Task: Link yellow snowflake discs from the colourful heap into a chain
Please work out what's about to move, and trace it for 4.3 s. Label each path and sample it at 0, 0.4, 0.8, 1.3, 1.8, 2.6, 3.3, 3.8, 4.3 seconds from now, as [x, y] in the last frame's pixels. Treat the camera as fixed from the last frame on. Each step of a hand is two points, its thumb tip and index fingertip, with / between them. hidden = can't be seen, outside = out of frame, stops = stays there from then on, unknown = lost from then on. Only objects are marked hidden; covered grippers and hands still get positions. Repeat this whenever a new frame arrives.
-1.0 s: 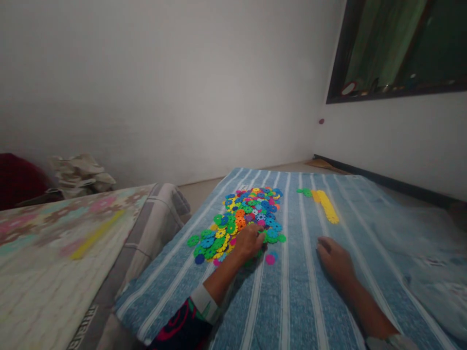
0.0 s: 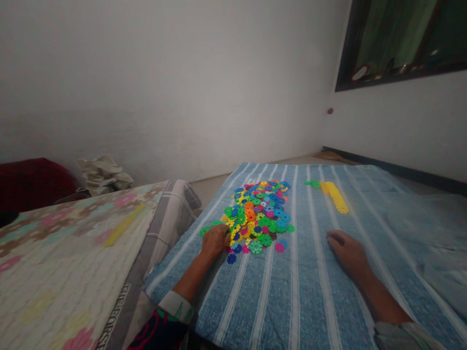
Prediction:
left hand: [228, 235]/[229, 235] [227, 233]/[228, 234] [224, 234]/[228, 231] [230, 228]/[230, 233] [232, 224]/[233, 226] [233, 222]/[231, 220] [235, 220]/[232, 223] [230, 217]/[229, 222] [226, 223]/[225, 229]

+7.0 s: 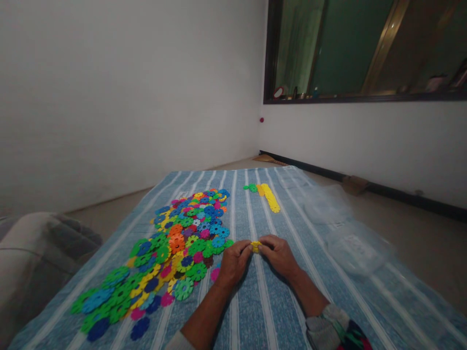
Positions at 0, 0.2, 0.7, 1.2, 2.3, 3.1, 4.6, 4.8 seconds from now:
yellow snowflake disc: [255, 247] [260, 239] [276, 209] [275, 209] [276, 209] [276, 211] [277, 217] [277, 217]
left hand: [252, 246]/[256, 250] [251, 247]/[255, 246] [250, 250]/[253, 248] [250, 250]/[253, 249] [249, 250]/[253, 249] [250, 250]/[253, 250] [252, 259]/[256, 258] [251, 255]/[256, 258]
right hand: [259, 247]/[256, 250] [265, 237]/[262, 239] [281, 208]/[277, 207] [280, 208]/[277, 204] [278, 213]/[279, 209] [278, 214]/[279, 210] [268, 252]/[271, 253] [261, 262]/[263, 266]

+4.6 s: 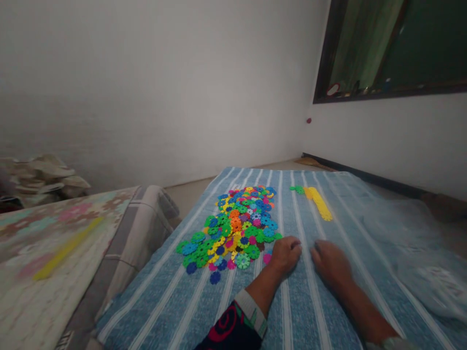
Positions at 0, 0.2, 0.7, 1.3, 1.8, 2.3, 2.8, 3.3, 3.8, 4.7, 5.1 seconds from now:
left hand: [298, 249]/[303, 250] [299, 245]/[303, 250] [230, 235]/[234, 230] [229, 233]/[230, 226] [220, 230]/[222, 227] [217, 231]/[219, 224] [217, 232]/[218, 227] [220, 232]/[222, 233] [238, 238]/[237, 243] [232, 237]/[231, 243] [234, 237]/[233, 244]
right hand: [314, 248]/[316, 250] [307, 255]/[308, 260] [309, 255]/[308, 257] stops

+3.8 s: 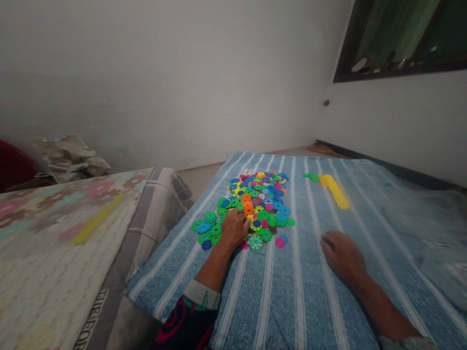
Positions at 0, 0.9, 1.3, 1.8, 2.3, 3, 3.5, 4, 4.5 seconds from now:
small golden-yellow snowflake disc: hidden [244, 218] [246, 218] [266, 202] [321, 182] hidden hidden [322, 177] [322, 176]
left hand: [249, 219]/[247, 224] [243, 219]/[242, 223] [245, 218]/[244, 225] [258, 204]/[256, 209] [313, 183]/[315, 187] [315, 177]/[316, 180] stops
right hand: [324, 241]/[322, 242] [323, 241]/[321, 242] [322, 240]/[320, 242] [324, 218]/[320, 223] [330, 209]/[328, 219] [326, 212]/[325, 221] stops

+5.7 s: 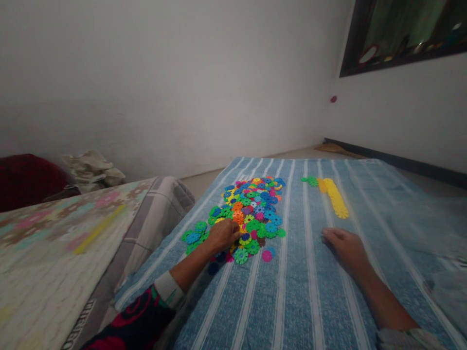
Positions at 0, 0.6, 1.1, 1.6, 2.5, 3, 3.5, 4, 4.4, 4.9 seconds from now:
small golden-yellow snowflake disc: hidden hidden hidden hidden [247, 230] [279, 196] [317, 183] stops
left hand: [239, 234]/[236, 237] [239, 232]/[239, 231] [243, 233]/[246, 229] [243, 232]/[247, 229] [244, 232]/[243, 233] [269, 198]/[272, 200] [313, 185]/[316, 185] [316, 185]/[317, 185] stops
right hand: [323, 231]/[321, 236] [323, 231]/[321, 237] [323, 230]/[322, 238] [323, 230]/[322, 238] [323, 230]/[321, 237] [321, 223]/[320, 233] stops

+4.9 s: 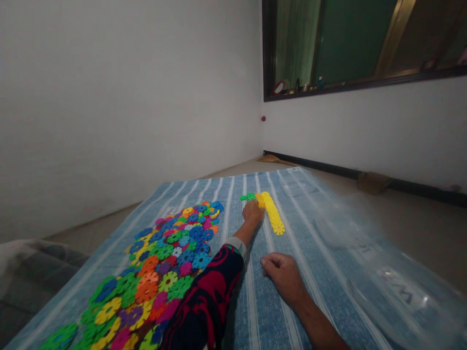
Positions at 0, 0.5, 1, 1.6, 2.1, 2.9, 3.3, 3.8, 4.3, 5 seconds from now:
left hand: [260, 208]/[259, 206] [260, 207]/[258, 203] [242, 212]/[244, 211] [97, 338]/[98, 348] outside [188, 297]/[180, 298] [181, 299]/[174, 300] [166, 287]/[156, 298] [172, 295]/[162, 303] [176, 300]/[169, 305]
right hand: [263, 261]/[264, 275] [263, 261]/[265, 275] [263, 261]/[265, 275] [266, 269]/[267, 280] [268, 273]/[268, 278] [267, 270]/[267, 278] [267, 270]/[268, 279] [267, 269]/[268, 277] [266, 267]/[267, 276] [264, 264]/[266, 276]

